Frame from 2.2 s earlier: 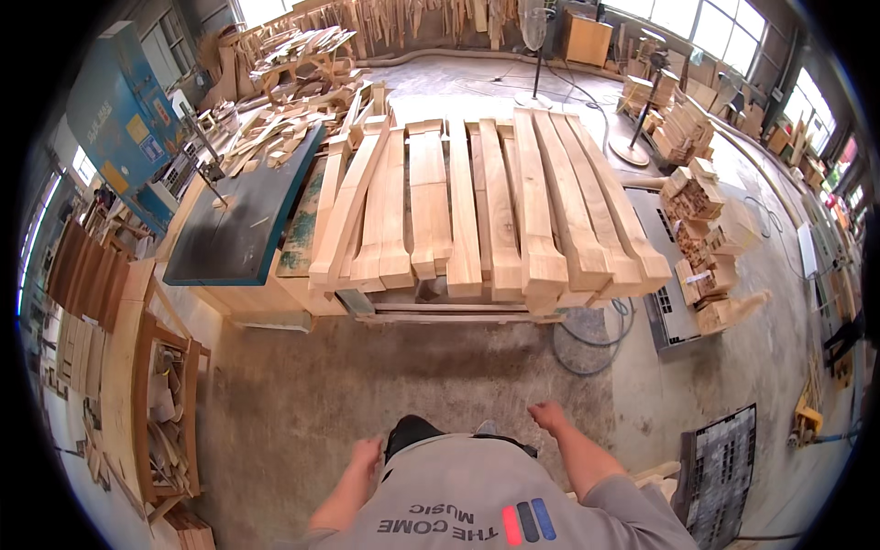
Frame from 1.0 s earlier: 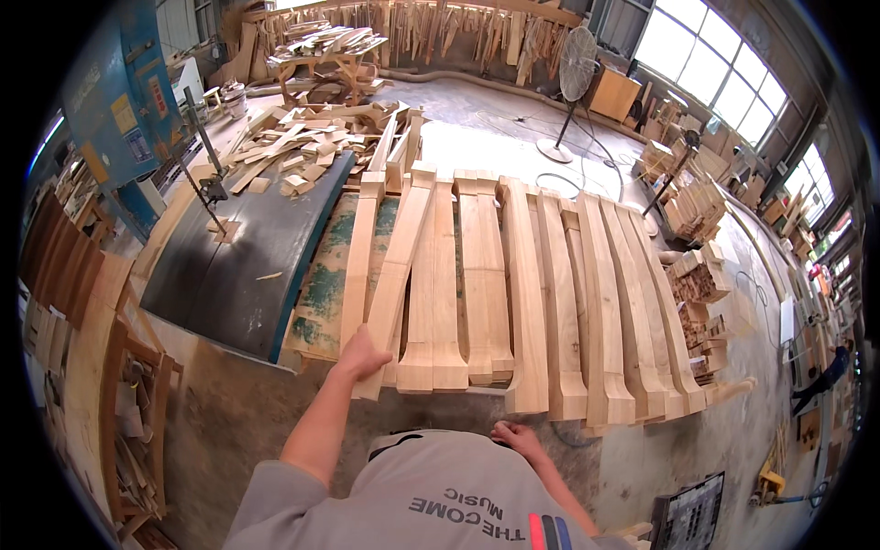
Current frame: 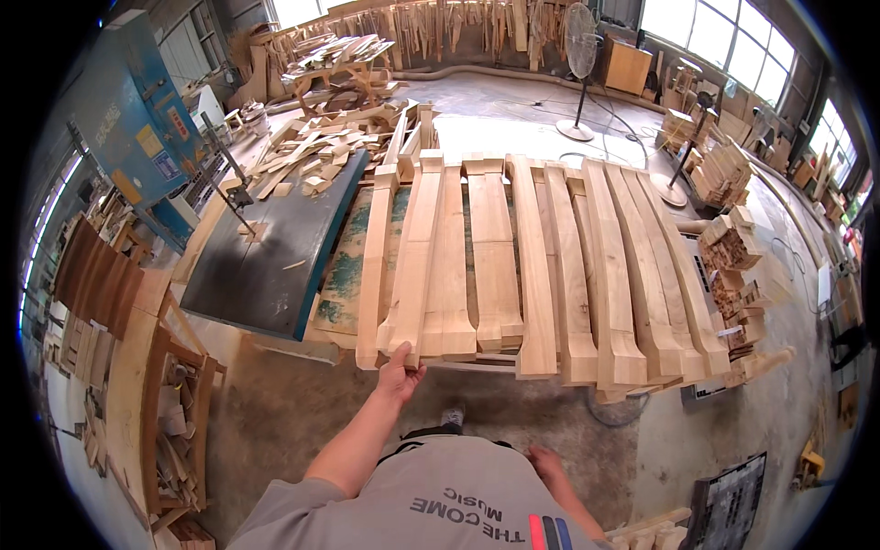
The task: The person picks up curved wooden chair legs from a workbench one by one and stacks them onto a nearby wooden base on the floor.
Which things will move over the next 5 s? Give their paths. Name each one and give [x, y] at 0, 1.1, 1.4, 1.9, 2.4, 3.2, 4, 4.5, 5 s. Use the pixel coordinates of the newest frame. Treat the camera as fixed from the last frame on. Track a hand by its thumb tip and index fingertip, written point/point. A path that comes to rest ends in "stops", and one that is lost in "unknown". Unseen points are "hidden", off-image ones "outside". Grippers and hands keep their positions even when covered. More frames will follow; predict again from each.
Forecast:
curved wooden chair leg: [417, 247] [454, 265] [454, 265] [454, 265] [454, 265] [454, 265] [452, 274] [465, 282] [483, 325]
curved wooden chair leg: [374, 257] [382, 259] [369, 264] [374, 275] [393, 287] [409, 284] [426, 284] [435, 284] [451, 330]
left hand: [406, 343]/[410, 348] [397, 365]/[382, 359] [380, 372]/[387, 370] [387, 349]/[391, 356] [411, 346]/[414, 361] [399, 363]/[398, 376] [426, 357]/[427, 372] [445, 363]/[443, 375] [468, 443]/[457, 445]
right hand: [530, 445]/[526, 449] [485, 437]/[489, 441] [458, 450]/[465, 455] [463, 454]/[467, 461] [449, 443]/[452, 448] [463, 458]/[462, 465] [447, 381]/[444, 379] [447, 397]/[456, 387] [500, 463]/[511, 450]

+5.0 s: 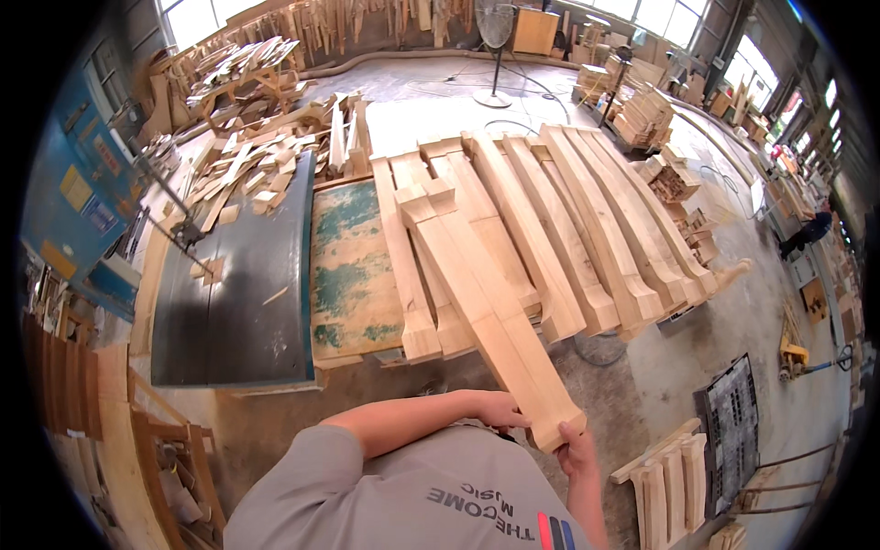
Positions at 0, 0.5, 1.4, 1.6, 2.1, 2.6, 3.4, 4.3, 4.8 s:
curved wooden chair leg: [499, 302] [497, 300] [502, 319] [503, 326] [495, 331] [496, 353] [582, 515] [680, 539] [675, 537]
curved wooden chair leg: [476, 316] [475, 311] [481, 336] [483, 341] [473, 343] [477, 363] [558, 518] [669, 541] [666, 545]
left hand: [532, 417]/[515, 424] [449, 203]/[426, 191] [457, 232]/[429, 228] [455, 231]/[427, 229] [445, 225]/[430, 230] [436, 214]/[432, 218] [612, 414]/[603, 404] [727, 474]/[720, 465] [688, 481]/[679, 477]
right hand: [563, 424]/[562, 410] [589, 431]/[572, 424] [594, 458]/[580, 462] [605, 462]/[583, 461] [595, 463]/[580, 460] [573, 465]/[553, 469] outside outside outside

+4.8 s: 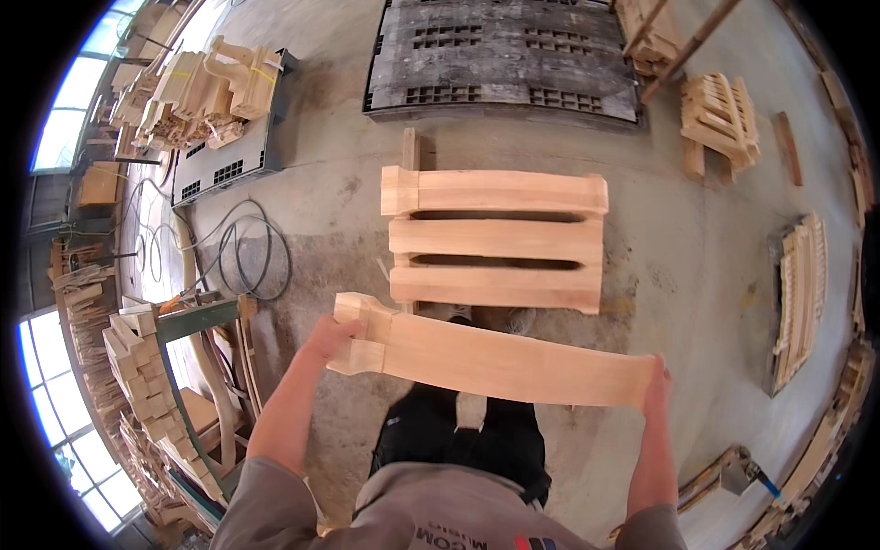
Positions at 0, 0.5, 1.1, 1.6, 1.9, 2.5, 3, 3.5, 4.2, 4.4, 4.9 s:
curved wooden chair leg: [495, 352] [489, 256] [488, 239] [502, 237] [494, 236] [485, 238] [494, 235] [492, 227] stops
curved wooden chair leg: [490, 379] [490, 278] [489, 266] [502, 262] [494, 260] [486, 262] [495, 259] [490, 242] stops
left hand: [360, 324]/[358, 324] [388, 249]/[386, 254] [389, 238]/[386, 243] [393, 231]/[393, 239] [390, 234]/[390, 239] [399, 235]/[392, 239] [391, 244]/[364, 246] [407, 435]/[401, 437] [384, 477]/[390, 474] [385, 505]/[393, 504] [408, 503]/[417, 503]
right hand: [661, 354]/[648, 360] [624, 248]/[620, 256] [609, 237]/[614, 247] [602, 233]/[611, 247] [598, 235]/[612, 245] [594, 238]/[611, 245] [595, 256]/[626, 255] [574, 399]/[581, 397] [498, 368]/[504, 371] [418, 397]/[427, 387] [326, 400]/[335, 392]

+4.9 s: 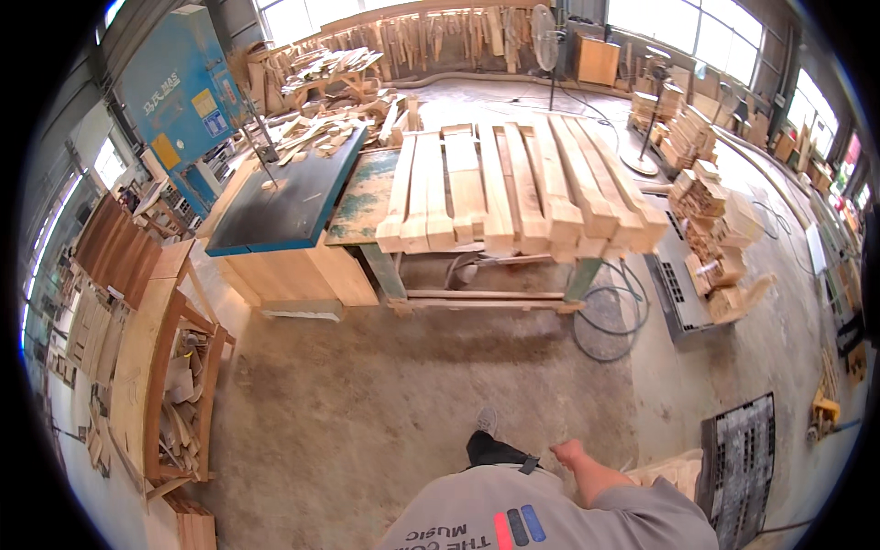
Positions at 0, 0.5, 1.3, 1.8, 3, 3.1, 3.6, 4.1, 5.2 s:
pair of curved wooden chair legs: [465, 176] [465, 176] [465, 176] [465, 176] [455, 178] [454, 179] [458, 225] [468, 274] [467, 272]
left hand: [407, 519]/[407, 526] [387, 355]/[381, 352] [427, 257]/[444, 233] [397, 253]/[417, 232] [400, 254]/[419, 231] [400, 254]/[419, 231] [401, 251]/[417, 230] [452, 196]/[448, 176] [456, 198]/[455, 192]
right hand: [550, 447]/[556, 453] [464, 306]/[469, 312] [448, 253]/[447, 261] [445, 251]/[438, 267] [464, 242]/[468, 261] [464, 244]/[469, 263] [479, 328]/[486, 342] [493, 372]/[492, 383] [508, 381]/[486, 399]

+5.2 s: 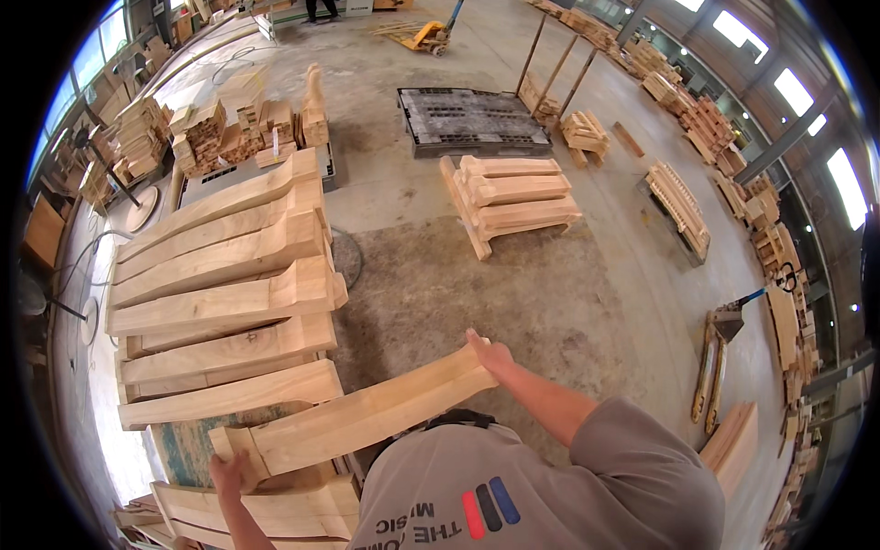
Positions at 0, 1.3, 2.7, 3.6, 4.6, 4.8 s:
pair of curved wooden chair legs: [360, 417] [355, 417] [588, 227] [569, 189] [538, 208] [540, 204]
left hand: [242, 455]/[232, 457] [236, 464]/[231, 450] [495, 211]/[484, 217] [509, 205]/[501, 214] [484, 228]/[478, 235] [483, 224]/[475, 232]
right hand: [468, 339]/[481, 356] [466, 338]/[475, 352] [646, 247]/[646, 266] [612, 191]/[615, 204] [576, 203]/[580, 213] [575, 202]/[578, 212]

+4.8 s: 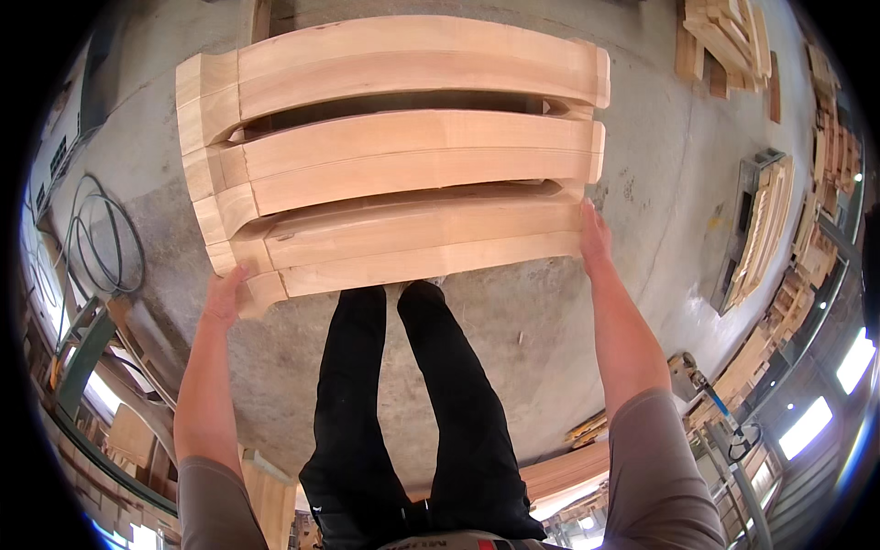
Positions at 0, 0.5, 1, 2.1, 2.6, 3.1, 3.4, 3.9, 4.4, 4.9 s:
pair of curved wooden chair legs: [415, 242] [408, 246] [391, 248] [389, 243] [394, 228] stops
left hand: [244, 266]/[244, 254] [242, 266]/[244, 261] [245, 264]/[242, 259] [249, 265]/[229, 273] [307, 416]/[298, 405] [304, 473]/[304, 465] [333, 498]/[332, 491] [313, 502]/[314, 492] [315, 501]/[321, 502] [289, 511]/[296, 505]
right hand: [585, 201]/[582, 211] [570, 201]/[576, 210] [569, 198]/[580, 211] [557, 230]/[584, 234] [519, 461]/[521, 458] [509, 443]/[507, 441] [502, 452]/[505, 445] [415, 463]/[430, 448] [297, 465]/[304, 451] [192, 442]/[192, 430]

